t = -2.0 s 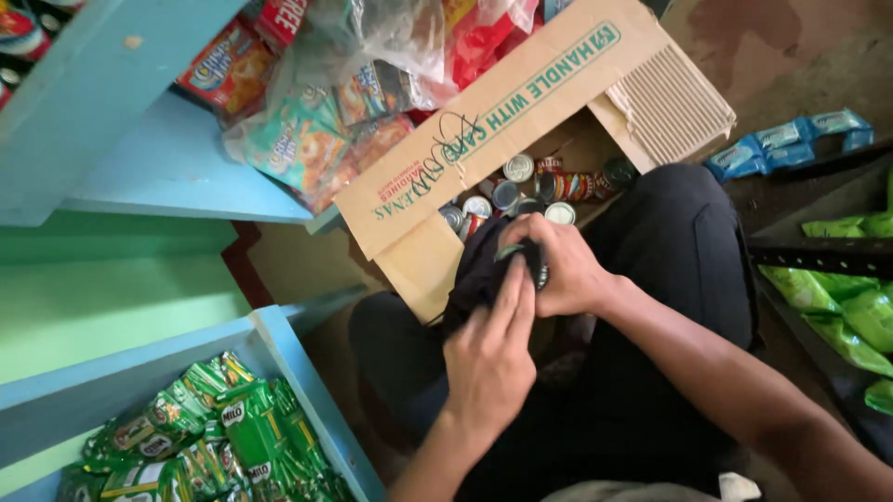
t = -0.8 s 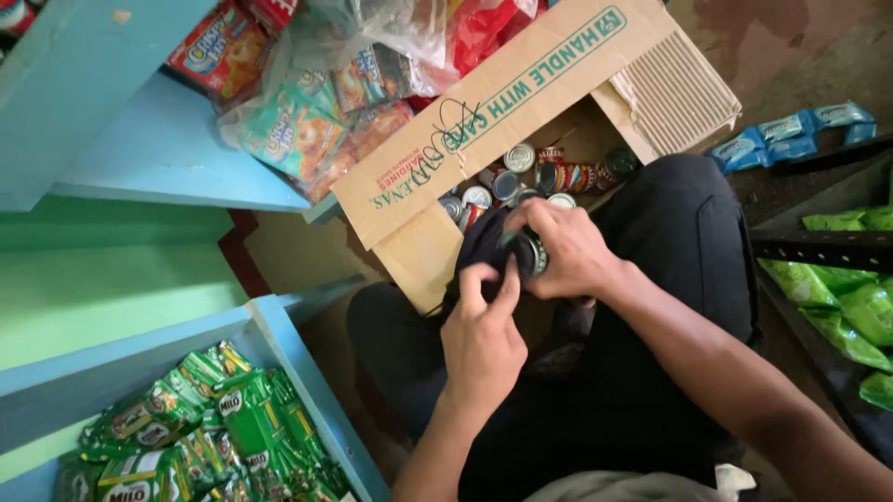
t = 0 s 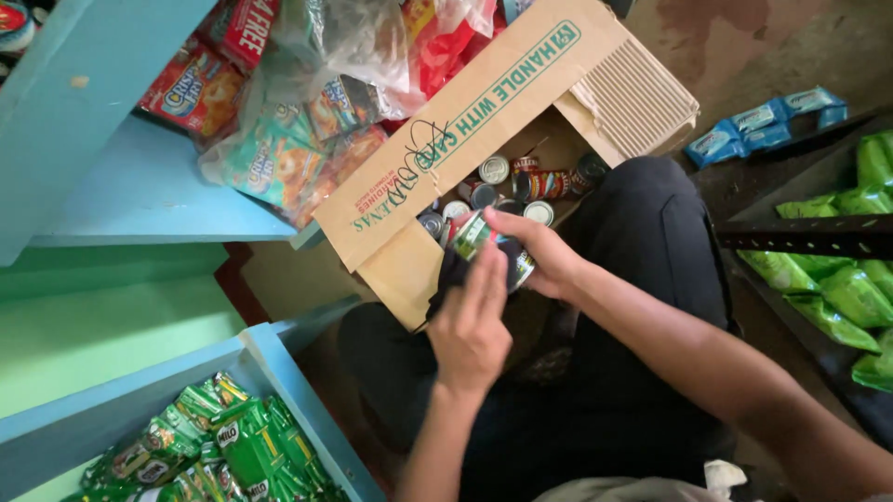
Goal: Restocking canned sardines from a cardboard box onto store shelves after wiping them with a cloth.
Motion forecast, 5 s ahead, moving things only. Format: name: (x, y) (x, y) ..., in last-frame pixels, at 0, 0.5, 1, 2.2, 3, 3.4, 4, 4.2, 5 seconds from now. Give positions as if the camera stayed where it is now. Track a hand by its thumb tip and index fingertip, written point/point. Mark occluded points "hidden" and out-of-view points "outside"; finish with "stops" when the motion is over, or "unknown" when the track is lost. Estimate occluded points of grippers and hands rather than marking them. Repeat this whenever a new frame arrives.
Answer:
green sardine can: (493, 250) (487, 264) (489, 259) (497, 248) (497, 240) (497, 256) (484, 224) (493, 241) (486, 233)
dark wiping cloth: (460, 279) (457, 289) (451, 295) (446, 278) (455, 279) (456, 274) (447, 291) (455, 286) (455, 265)
left hand: (485, 290)/(505, 250) (487, 306)/(520, 267) (492, 295)/(514, 273) (483, 279)/(471, 231) (504, 284)/(502, 233) (482, 279)/(471, 229) (413, 278)/(372, 244) (506, 278)/(499, 234) (472, 289)/(493, 250)
right hand: (486, 207)/(474, 228) (488, 229)/(477, 250) (478, 237)/(465, 229) (506, 248)/(478, 220) (517, 256)/(483, 210) (514, 274)/(477, 229) (513, 205)/(468, 195) (520, 254)/(482, 216) (469, 272)/(460, 221)

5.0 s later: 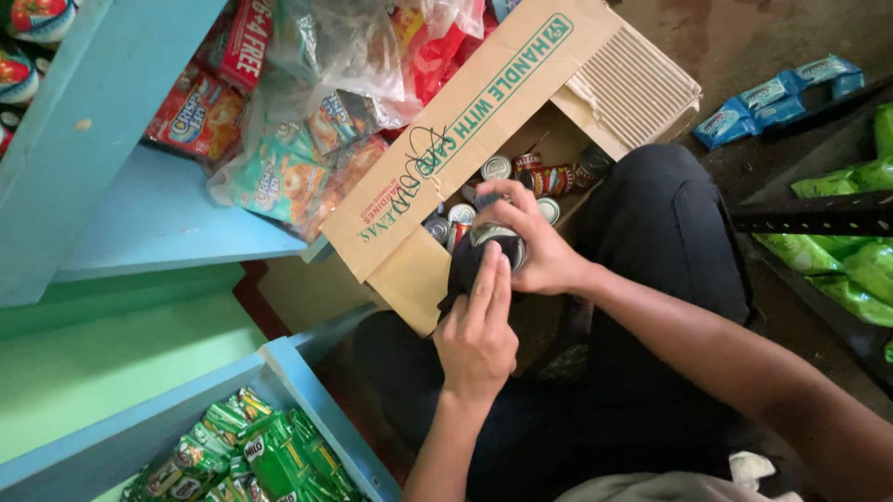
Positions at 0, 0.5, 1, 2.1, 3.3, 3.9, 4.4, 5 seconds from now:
green sardine can: (498, 237) (502, 251) (506, 253) (524, 221) (445, 275) (349, 270) outside outside
dark wiping cloth: (466, 272) (465, 279) (483, 286) (464, 292) (424, 282) (455, 296) stops
left hand: (485, 295)/(504, 255) (496, 322)/(504, 272) (460, 301)/(462, 243) (413, 276)/(392, 244) (414, 286)/(417, 244) (354, 301)/(335, 295) (414, 302)/(409, 317) (425, 297)/(425, 314)
right hand: (482, 277)/(471, 226) (496, 275)/(490, 245) (499, 286)/(495, 241) (493, 248)/(505, 206) (457, 317)/(470, 268) (375, 315)/(337, 257) outside outside

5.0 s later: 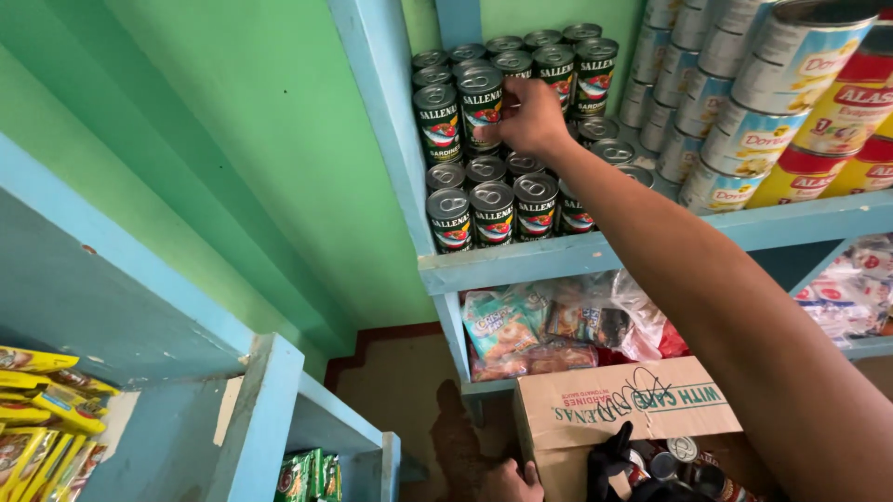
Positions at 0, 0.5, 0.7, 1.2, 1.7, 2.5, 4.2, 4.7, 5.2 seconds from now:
green sardine can: (481, 109) (484, 116) (480, 116) (478, 120) (477, 120) (477, 119) (451, 123) stops
left hand: (530, 469)/(520, 484) (529, 471)/(519, 485) (529, 470)/(518, 486) (528, 473)/(518, 490) (531, 476)/(519, 491) (529, 476)/(516, 491) (408, 92)/(397, 108) (408, 91)/(396, 105) (558, 169)/(563, 136)
right hand: (487, 138)/(494, 107) (490, 144)/(494, 112) (485, 146)/(490, 111) (493, 159)/(498, 122) (495, 160)/(498, 123) (505, 155)/(511, 117) unknown

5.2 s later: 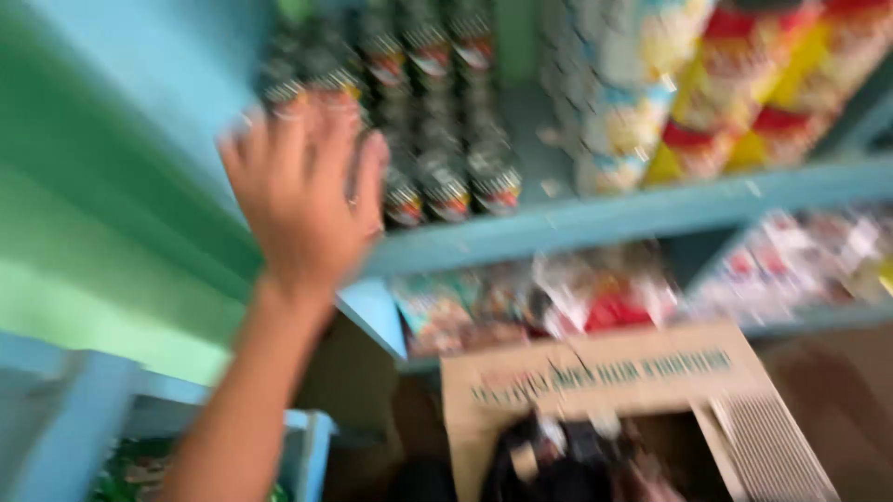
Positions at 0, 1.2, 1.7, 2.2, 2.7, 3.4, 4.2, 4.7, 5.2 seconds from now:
green sardine can: hidden hidden hidden hidden hidden (650, 438) (660, 449) (599, 458) (603, 470)
dark wiping cloth: (544, 467) (569, 404) (578, 443) (577, 448) (572, 441) (570, 445) (595, 458) (616, 479) (613, 473)
left hand: (371, 150)/(356, 111) (526, 317)/(519, 302) (554, 473)/(543, 462) (548, 463)/(538, 459) (543, 458)/(533, 453) (545, 455)/(537, 456) (537, 444)/(536, 438) (637, 489)/outside (541, 395)/(542, 414)
right hand: (620, 464)/(629, 448) (628, 372)/(633, 348) (582, 350)/(611, 325) (642, 370)/(674, 369) (656, 393)/(666, 367) (646, 454)/(623, 403) (705, 423)/(635, 417) (627, 429)/(600, 444) (626, 446)/(601, 431)

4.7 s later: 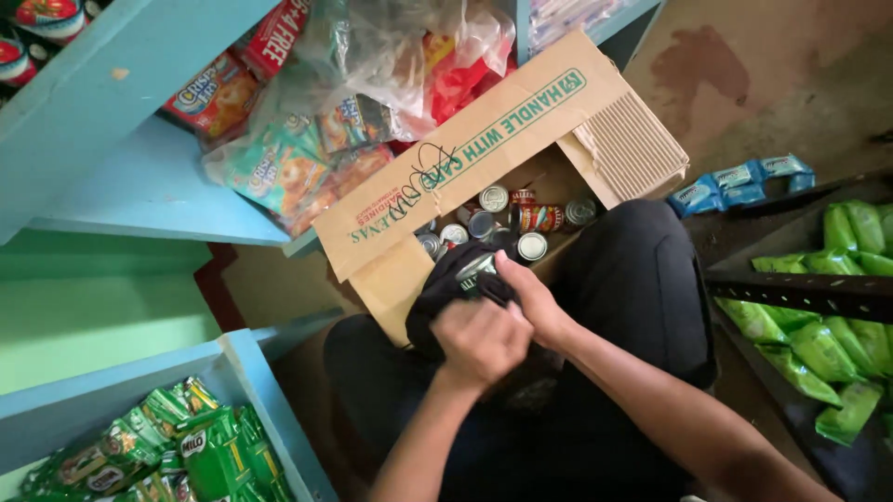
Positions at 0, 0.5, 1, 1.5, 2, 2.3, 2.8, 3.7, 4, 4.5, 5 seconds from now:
green sardine can: (483, 283) (491, 292) (500, 294) (494, 290) (486, 291) (479, 288) (487, 301) (483, 298) (483, 296) (470, 307) (480, 298)
dark wiping cloth: (446, 290) (450, 286) (459, 285) (429, 299) (421, 309) (415, 311) (429, 300) (433, 290) (434, 287) (442, 282) (437, 290)
left hand: (501, 292)/(500, 327) (391, 248)/(400, 266) (455, 253)/(465, 291) (469, 275)/(471, 311) (489, 295)/(488, 318) (491, 289)/(486, 316) (444, 262)/(449, 297) (464, 266)/(468, 307) (468, 274)/(471, 310) (413, 265)/(426, 296) (478, 282)/(474, 313)
right hand: (496, 243)/(484, 270) (501, 259)/(484, 258) (499, 250)/(486, 270) (484, 261)/(484, 283) (494, 252)/(485, 282) (490, 268)/(480, 277) (482, 268)/(474, 279) (476, 260)/(464, 283) (473, 262)/(471, 287) (483, 255)/(453, 262) (477, 264)/(477, 297)

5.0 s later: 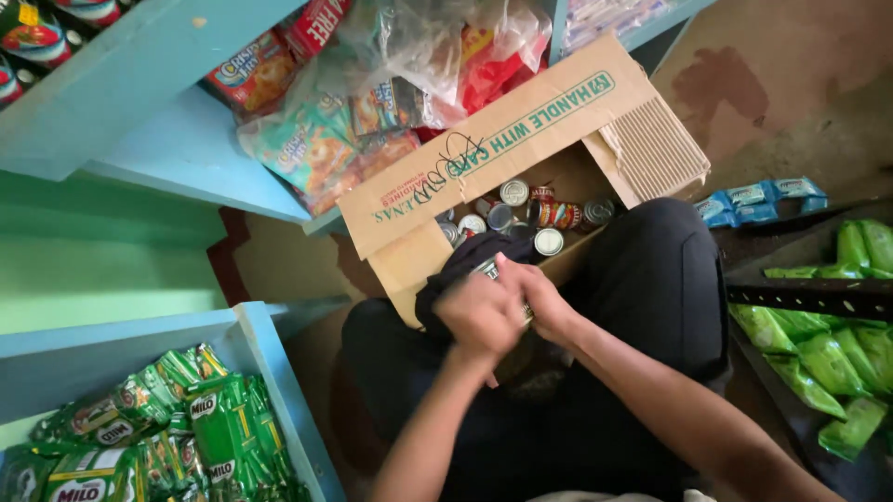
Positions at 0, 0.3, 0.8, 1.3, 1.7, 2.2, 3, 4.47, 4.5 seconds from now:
left hand: (503, 266)/(496, 298) (506, 261)/(503, 295) (403, 222)/(418, 261) (505, 254)/(499, 281) (519, 277)/(518, 303) (522, 265)/(522, 299) (426, 226)/(433, 259) (540, 284)/(517, 308) (527, 276)/(506, 296)
right hand: (499, 253)/(496, 286) (503, 249)/(496, 281) (507, 241)/(479, 260) (509, 245)/(490, 260) (510, 246)/(495, 261) (520, 236)/(498, 257) (515, 241)/(497, 259) (521, 247)/(510, 267) (520, 247)/(506, 267)

